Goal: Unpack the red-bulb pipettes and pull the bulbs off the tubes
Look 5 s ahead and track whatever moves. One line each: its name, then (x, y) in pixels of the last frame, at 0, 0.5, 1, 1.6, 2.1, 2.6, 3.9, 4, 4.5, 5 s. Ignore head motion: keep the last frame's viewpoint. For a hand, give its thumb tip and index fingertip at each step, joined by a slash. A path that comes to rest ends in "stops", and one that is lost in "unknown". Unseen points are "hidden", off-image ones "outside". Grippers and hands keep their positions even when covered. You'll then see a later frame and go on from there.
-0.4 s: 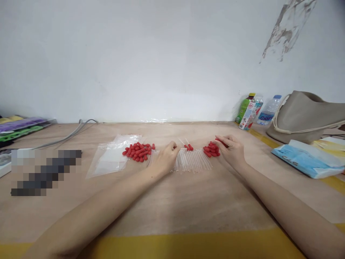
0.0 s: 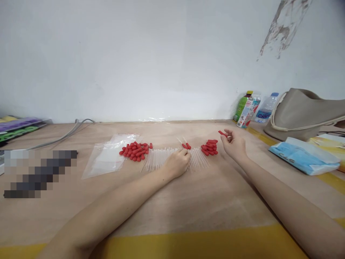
red rubber bulb: (222, 133) (212, 141) hidden hidden hidden hidden hidden hidden hidden hidden
clear pipette tube: (184, 140) (184, 140) (184, 140) (184, 130) (173, 164) (172, 168) (170, 150) (175, 150) (189, 151) hidden
red rubber bulb: (189, 146) (189, 146) (189, 146) hidden hidden hidden (213, 132) (217, 129) (214, 133) (213, 142)
left hand: (189, 159)/(188, 160) (171, 167)/(172, 162) (165, 162)/(167, 159) (165, 162)/(167, 157) (169, 165)/(173, 158) (170, 169)/(172, 169) (166, 156)/(173, 153) (171, 155)/(177, 154) (189, 158)/(189, 159) (176, 167)/(175, 162)
right hand: (222, 135)/(223, 130) (212, 141)/(212, 141) (201, 137)/(202, 140) (188, 136)/(190, 138) (181, 165)/(180, 163) (178, 167)/(176, 166) (204, 132)/(207, 130) (209, 129)/(211, 129) (214, 133)/(217, 134) (212, 137)/(215, 139)

